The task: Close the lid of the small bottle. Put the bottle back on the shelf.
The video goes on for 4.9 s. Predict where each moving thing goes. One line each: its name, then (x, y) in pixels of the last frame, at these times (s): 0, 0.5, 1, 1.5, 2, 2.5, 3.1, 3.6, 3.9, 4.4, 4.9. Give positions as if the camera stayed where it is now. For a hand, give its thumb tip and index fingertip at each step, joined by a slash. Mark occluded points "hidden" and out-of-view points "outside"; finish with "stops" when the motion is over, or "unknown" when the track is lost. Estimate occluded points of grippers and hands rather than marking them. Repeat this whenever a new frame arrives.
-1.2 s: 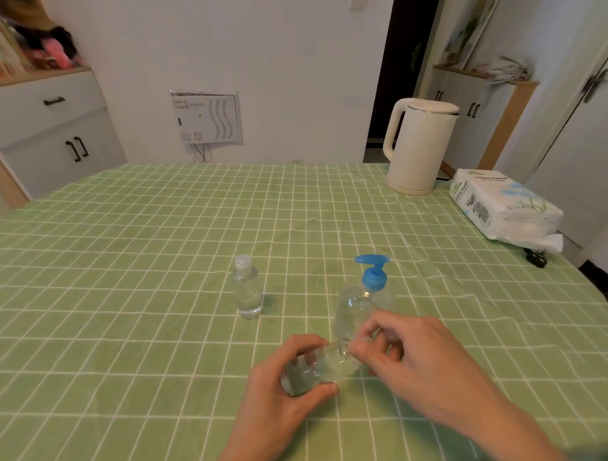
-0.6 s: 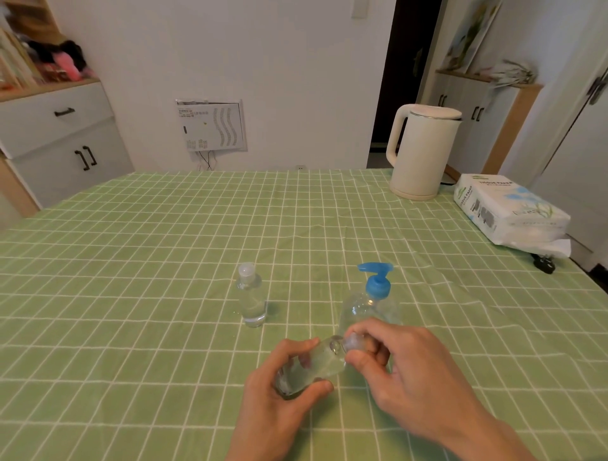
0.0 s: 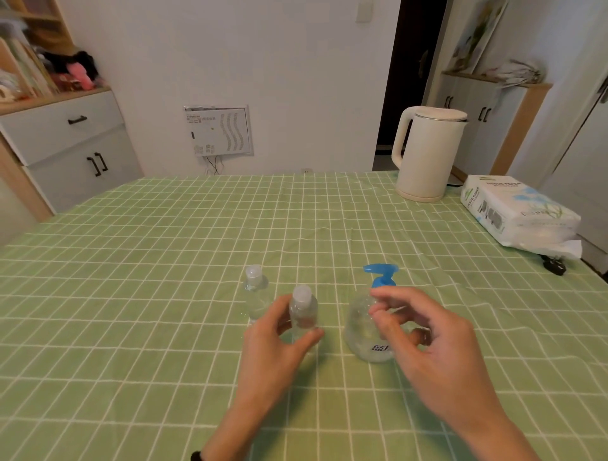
small clear bottle with white cap: (303, 314) (304, 304) (304, 304) (307, 304) (313, 322) (287, 369) outside outside hidden hidden hidden
small clear bottle with white cap: (257, 294) (257, 294) (257, 294) (283, 308) (287, 329) (259, 389) outside outside hidden hidden hidden
clear soap bottle with blue pump: (374, 320) (374, 320) (379, 320) (381, 321) (388, 329) (381, 360) outside outside outside hidden outside
left hand: (322, 334)/(311, 304) (323, 345)/(297, 302) (299, 327)/(272, 260) (314, 331)/(313, 297) (323, 352)/(317, 317) (302, 396)/(292, 352) outside outside unknown
right hand: (376, 317)/(370, 297) (406, 329)/(416, 306) (354, 372)/(399, 286) (350, 356)/(382, 295) (354, 360)/(386, 297) (352, 396)/(367, 322) outside outside outside unknown

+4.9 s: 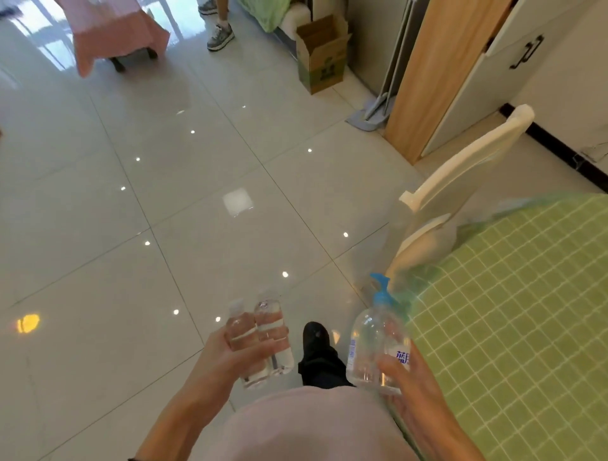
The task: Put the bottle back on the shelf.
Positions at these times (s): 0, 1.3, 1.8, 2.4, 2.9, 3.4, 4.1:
small clear bottle with white cap: (274, 335) (377, 35) outside outside outside outside outside
small clear bottle with white cap: (246, 346) (362, 32) outside outside outside outside outside
clear soap bottle with blue pump: (379, 346) (417, 39) outside outside outside stops
left hand: (278, 343)/(275, 319) (378, 38)/(381, 41) unknown
right hand: (370, 362)/(380, 318) (399, 46)/(423, 26) (467, 2)/outside outside outside outside outside

